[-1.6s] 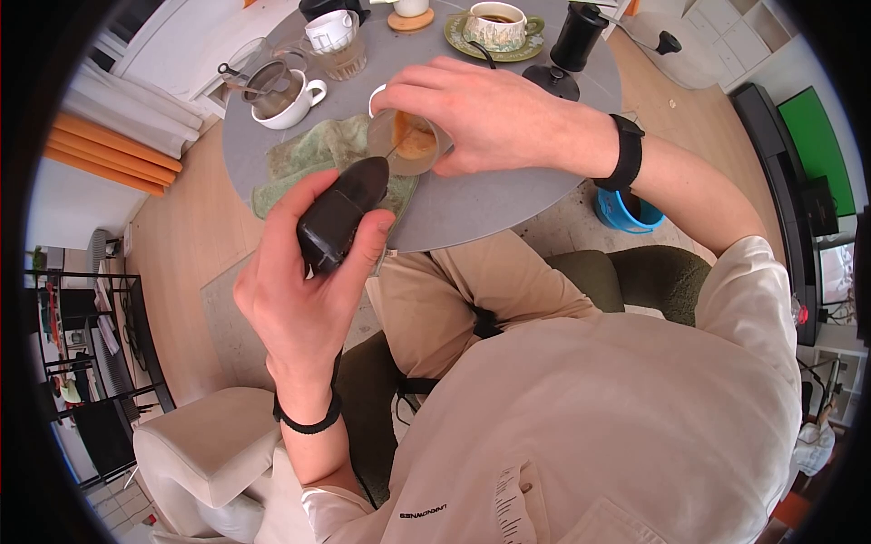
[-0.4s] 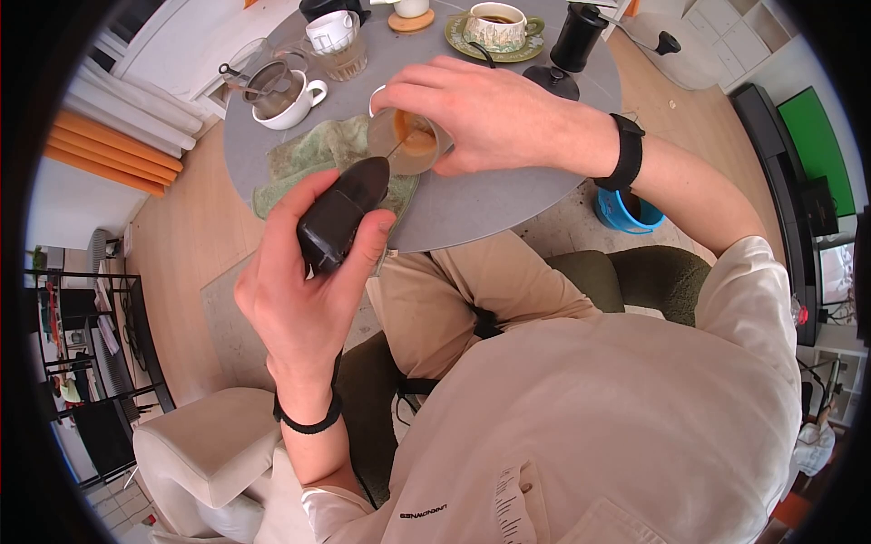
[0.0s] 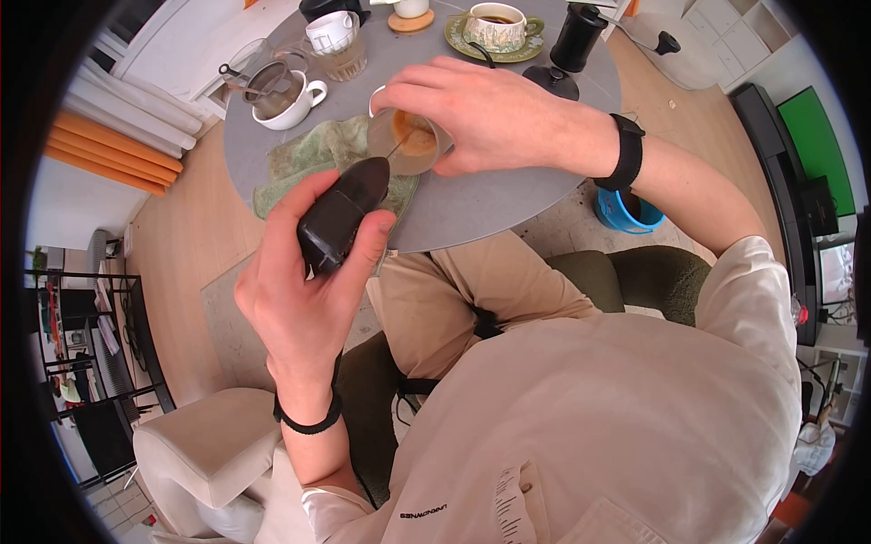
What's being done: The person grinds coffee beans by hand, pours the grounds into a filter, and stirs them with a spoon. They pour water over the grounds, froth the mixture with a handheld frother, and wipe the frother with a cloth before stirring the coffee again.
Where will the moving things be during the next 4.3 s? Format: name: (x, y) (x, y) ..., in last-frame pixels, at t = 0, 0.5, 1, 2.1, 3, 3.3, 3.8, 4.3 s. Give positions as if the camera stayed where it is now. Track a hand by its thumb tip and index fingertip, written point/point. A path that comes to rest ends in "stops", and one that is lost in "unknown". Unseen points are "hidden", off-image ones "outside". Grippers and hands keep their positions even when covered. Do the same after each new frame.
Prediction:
black handheld milk frother: (344, 209) (344, 209) (347, 211) hidden (346, 212) (346, 212) (301, 195) (305, 174)
clear glass of frothed coffee: (408, 140) (408, 140) (407, 141) (405, 141) (404, 140) (405, 140) (412, 115) (427, 88)
right hand: (445, 154)/(383, 109) (445, 153)/(384, 109) (446, 154)/(383, 109) (446, 154)/(382, 110) (444, 154)/(382, 109) (444, 154)/(382, 109) (435, 147)/(394, 83) (429, 124)/(425, 55)

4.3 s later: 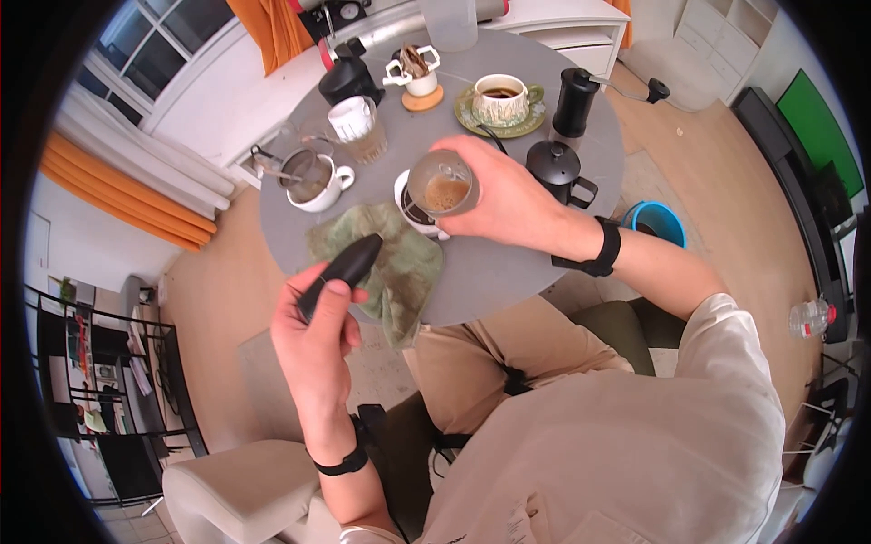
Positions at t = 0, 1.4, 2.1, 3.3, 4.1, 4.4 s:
black handheld milk frother: (346, 269) (306, 279) (301, 278) (310, 286) stops
clear glass of frothed coffee: (442, 185) (429, 191) (491, 121) (505, 41) (496, 51) (495, 53)
left hand: (335, 276)/(328, 268) (310, 282)/(334, 307) (304, 289)/(330, 306) (321, 288)/(326, 300) (327, 290)/(326, 297) (328, 290)/(327, 297)
right hand: (447, 218)/(437, 153) (433, 227)/(425, 155) (483, 155)/(488, 84) (522, 56)/(504, 21) (525, 67)/(497, 34) (524, 67)/(494, 35)

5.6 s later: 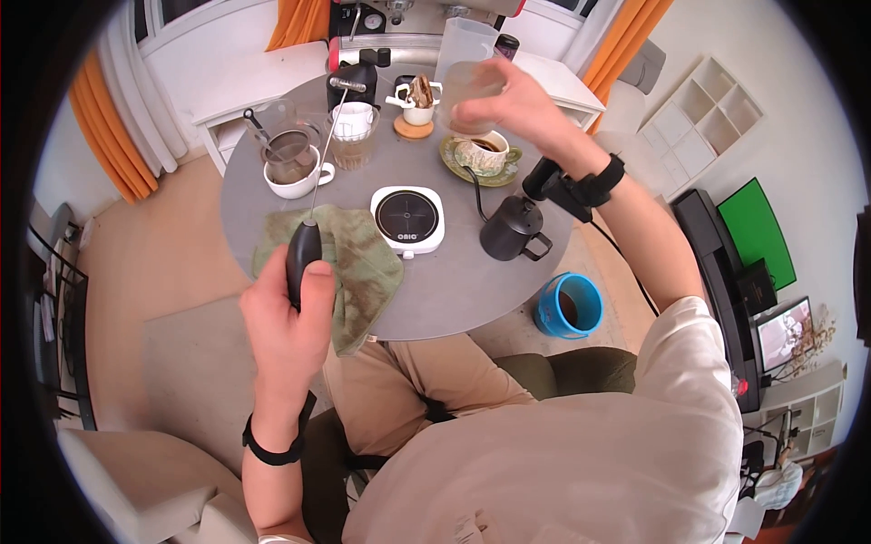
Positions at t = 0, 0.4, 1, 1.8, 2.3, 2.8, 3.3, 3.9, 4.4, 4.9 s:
black handheld milk frother: (303, 254) (307, 254) (279, 230) (282, 230) (277, 230) (266, 229) (313, 248) (347, 276) (440, 330) (453, 350)
clear glass of frothed coffee: (471, 98) (405, 161) (396, 149) (391, 156) stops
stained green cloth: (344, 267) (344, 267) (344, 267) (344, 267) (344, 267) (330, 256) (384, 239) (532, 304) (528, 258) (535, 269)
left hand: (323, 259)/(313, 276) (325, 258)/(317, 277) (289, 235)/(288, 273) (295, 236)/(292, 271) (287, 233)/(287, 265) (271, 232)/(282, 266) (317, 253)/(314, 284) (371, 291)/(357, 312) (458, 347)/(419, 355) (470, 367)/(421, 371)
right hand: (460, 113)/(476, 73) (397, 184)/(411, 133) (381, 159)/(413, 120) (377, 168)/(413, 134) (393, 148)/(416, 103) (348, 313)/(349, 289) (424, 153)/(384, 170) (573, 233)/(536, 238) (562, 261)/(546, 225) (563, 261)/(588, 236)

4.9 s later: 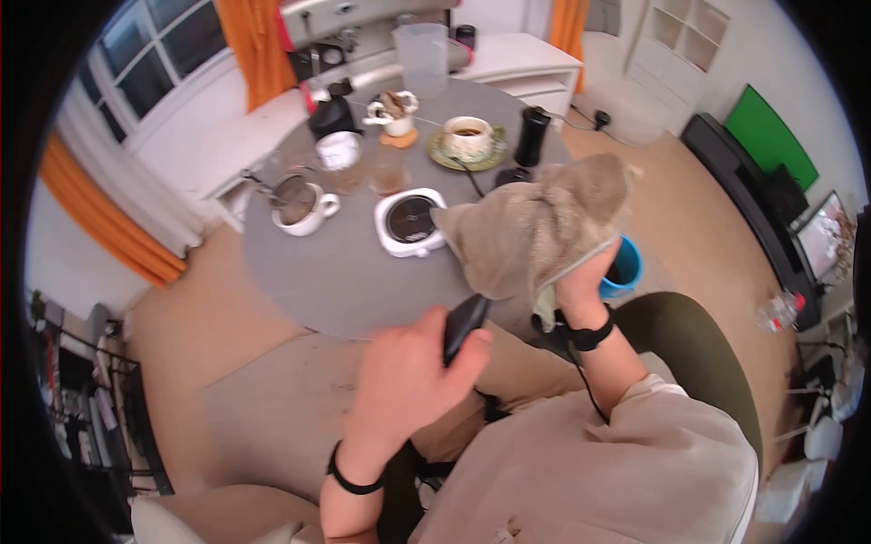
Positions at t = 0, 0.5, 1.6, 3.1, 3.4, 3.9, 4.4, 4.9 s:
black handheld milk frother: (465, 322) (477, 313) (451, 343) (457, 328) (436, 328) (491, 340) (533, 344) (487, 326)
stained green cloth: (533, 228) (516, 252) (536, 314) (514, 258) (495, 261) (519, 243) (561, 236) (564, 235)
left hand: (485, 334)/(442, 349) (480, 325)/(472, 366) (459, 361)/(435, 372) (473, 340)/(442, 344) (453, 337)/(426, 345) (514, 351)/(477, 364) (550, 362)/(516, 370) (502, 344)/(472, 356)
right hand: (551, 210)/(568, 180) (569, 219)/(563, 203) (579, 258)/(539, 266) (576, 197)/(553, 216) (513, 210)/(510, 211) (550, 192)/(550, 205) (606, 182)/(587, 212) (593, 181)/(576, 185)

